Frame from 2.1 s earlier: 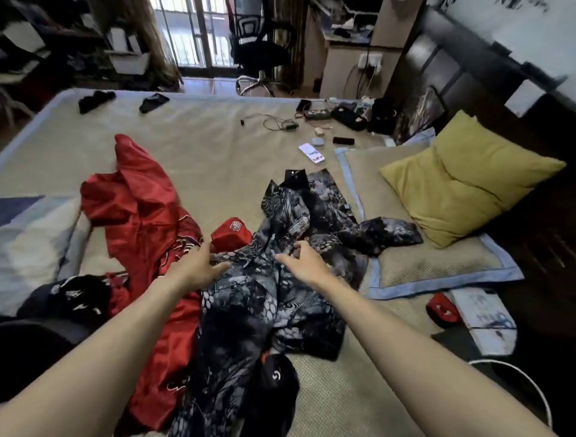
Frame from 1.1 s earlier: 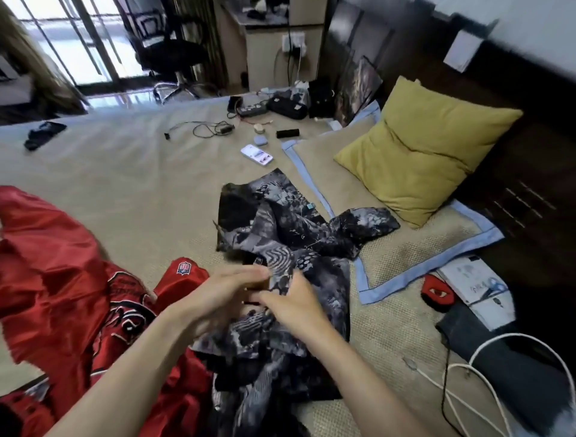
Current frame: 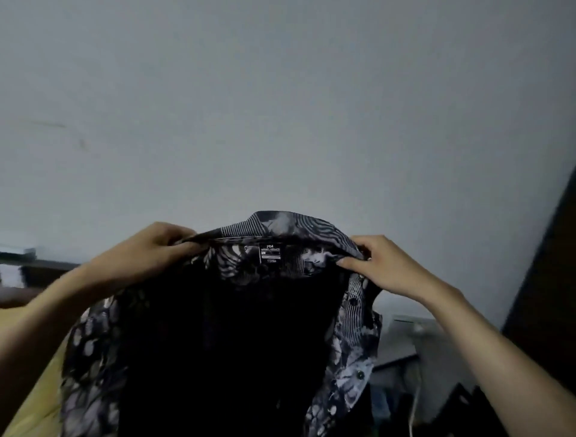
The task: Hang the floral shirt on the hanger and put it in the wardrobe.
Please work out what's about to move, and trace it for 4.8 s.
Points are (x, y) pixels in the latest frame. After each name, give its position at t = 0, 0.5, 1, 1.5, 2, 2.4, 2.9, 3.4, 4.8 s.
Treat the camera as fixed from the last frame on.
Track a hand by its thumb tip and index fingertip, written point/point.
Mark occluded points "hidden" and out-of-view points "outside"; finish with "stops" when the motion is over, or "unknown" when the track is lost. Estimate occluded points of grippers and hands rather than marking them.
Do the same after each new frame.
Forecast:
black and grey floral shirt: (229, 333) (462, 311) outside outside outside outside outside outside outside
left hand: (210, 243)/(198, 262) (470, 205)/(448, 211) outside outside outside outside outside outside outside
right hand: (336, 258)/(333, 255) outside outside outside unknown

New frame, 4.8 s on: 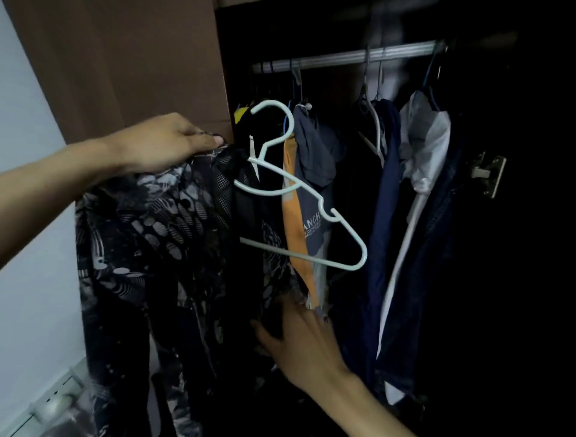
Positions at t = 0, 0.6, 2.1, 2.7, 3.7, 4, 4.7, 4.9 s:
black and grey floral shirt: (171, 288) (193, 298) (219, 311) (214, 331) (204, 330) (211, 329) (200, 335) (201, 335)
thin pale green hanger: (275, 198) (202, 224) (237, 196) (233, 190) (226, 205) (236, 206) (230, 212) (232, 214)
left hand: (222, 134)/(202, 159) (158, 166)/(153, 172) (204, 174)/(182, 203) (207, 175)/(180, 205) (189, 180)/(170, 207) (201, 181)/(176, 211) (196, 186)/(173, 216) (199, 187)/(170, 216)
right hand: (251, 323)/(273, 305) (305, 228)/(325, 235) (238, 269)/(220, 260) (177, 284)/(175, 268) (237, 251)/(237, 245) (246, 243)/(256, 237) (224, 252)/(213, 249) (240, 247)/(223, 255)

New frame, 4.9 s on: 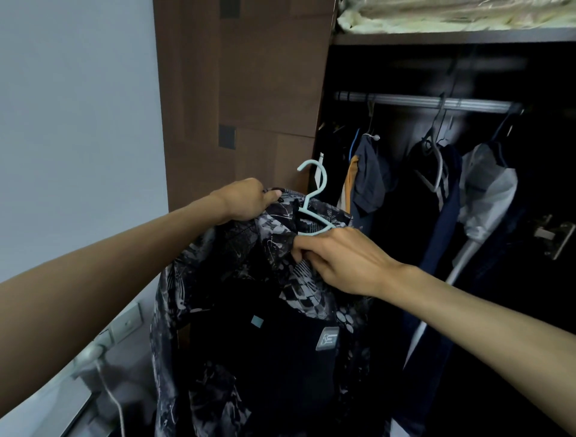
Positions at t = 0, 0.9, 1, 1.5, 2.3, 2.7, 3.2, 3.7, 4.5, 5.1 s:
black and grey floral shirt: (261, 317) (280, 298) (290, 311) (298, 330) (257, 320) (280, 324) (285, 336) (279, 330) (330, 306) (404, 303)
thin pale green hanger: (311, 219) (309, 217) (315, 221) (302, 237) (294, 237) (305, 236) (307, 237) (313, 236) (354, 213) (451, 226)
left hand: (280, 189)/(253, 208) (286, 164)/(267, 184) (298, 183)/(282, 198) (274, 211)/(276, 209) (259, 216)/(276, 187) (264, 221)/(259, 242) (299, 223)/(288, 231) (286, 211)/(282, 229) (292, 197)/(277, 209) (376, 193)/(362, 192)
right hand: (311, 249)/(296, 252) (327, 159)/(323, 189) (322, 155)/(321, 186) (302, 168)/(307, 198) (305, 182)/(310, 208) (304, 167)/(309, 197) (305, 167)/(310, 195) (324, 171)/(329, 199) (363, 206)/(352, 208) (452, 225)/(436, 229)

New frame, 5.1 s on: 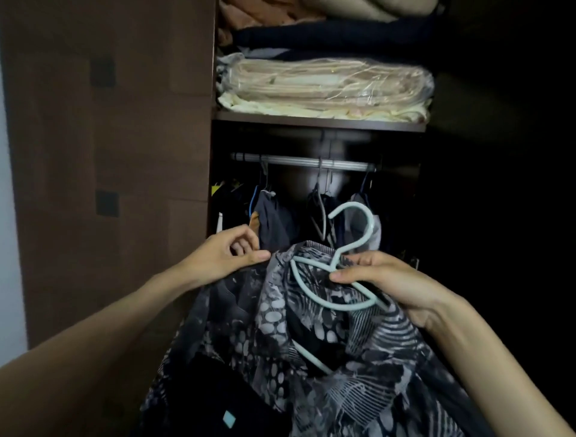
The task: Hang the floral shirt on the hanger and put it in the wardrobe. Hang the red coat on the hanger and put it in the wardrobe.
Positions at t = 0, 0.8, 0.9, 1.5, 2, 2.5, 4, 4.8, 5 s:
black and grey floral shirt: (301, 369) (301, 337) (291, 317) (292, 258) (299, 268) (291, 257) stops
thin pale green hanger: (331, 281) (327, 236) (314, 226) (304, 175) (311, 181) hidden hidden hidden hidden
left hand: (268, 255)/(258, 253) (278, 225)/(268, 230) (276, 217)/(266, 225) (267, 199)/(258, 208) (266, 209)/(257, 215) (171, 255)/(163, 262) unknown
right hand: (330, 281)/(321, 284) (321, 240)/(324, 251) (308, 231)/(306, 238) (301, 179)/(304, 177) (304, 188)/(312, 190) (166, 296)/(168, 298) unknown

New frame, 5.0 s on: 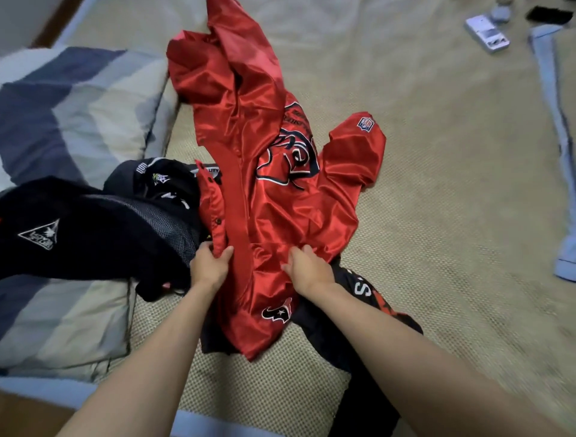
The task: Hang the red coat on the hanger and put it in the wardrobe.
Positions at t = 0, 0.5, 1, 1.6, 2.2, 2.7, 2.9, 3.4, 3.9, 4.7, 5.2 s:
red satin jacket: (270, 194) (261, 189) (234, 205) (328, 80) hidden hidden hidden hidden hidden hidden hidden
left hand: (232, 246)/(216, 246) (199, 284)/(200, 293) (198, 285)/(194, 295) (335, 132)/(296, 91) unknown
right hand: (281, 264)/(292, 260) (237, 260)/(249, 246) (264, 253)/(282, 241) outside/(444, 22) unknown

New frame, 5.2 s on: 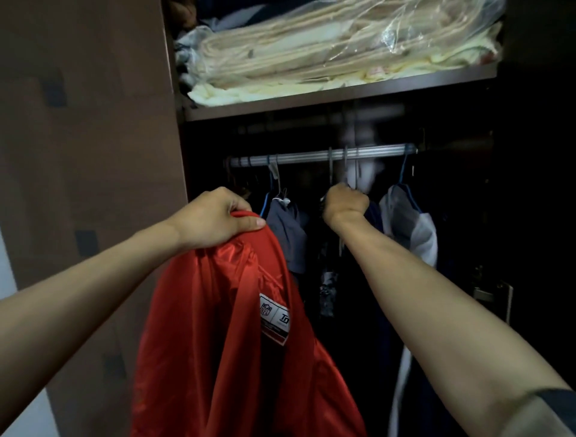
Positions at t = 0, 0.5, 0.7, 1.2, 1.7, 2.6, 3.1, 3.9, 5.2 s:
red satin jacket: (239, 338) (203, 347) (203, 341) (194, 407) (189, 435) outside outside outside outside
white plastic hanger: (345, 198) (356, 215) (354, 212) (359, 286) (334, 366) (223, 372) (240, 363) (254, 328) (220, 341)
left hand: (264, 220)/(251, 233) (240, 225)/(222, 239) (241, 224)/(223, 237) (229, 230)/(215, 239) (216, 247)/(193, 258) (237, 239)/(233, 248) (227, 282)/(220, 273) (217, 270)/(198, 290) (168, 309)/(156, 333)
right hand: (338, 208)/(342, 196) (351, 193)/(352, 202) (349, 194)/(346, 205) (337, 273)/(343, 289) (359, 340)/(324, 386) (236, 345)/(242, 391) (276, 341)/(262, 397) outside (326, 306)/(315, 312)

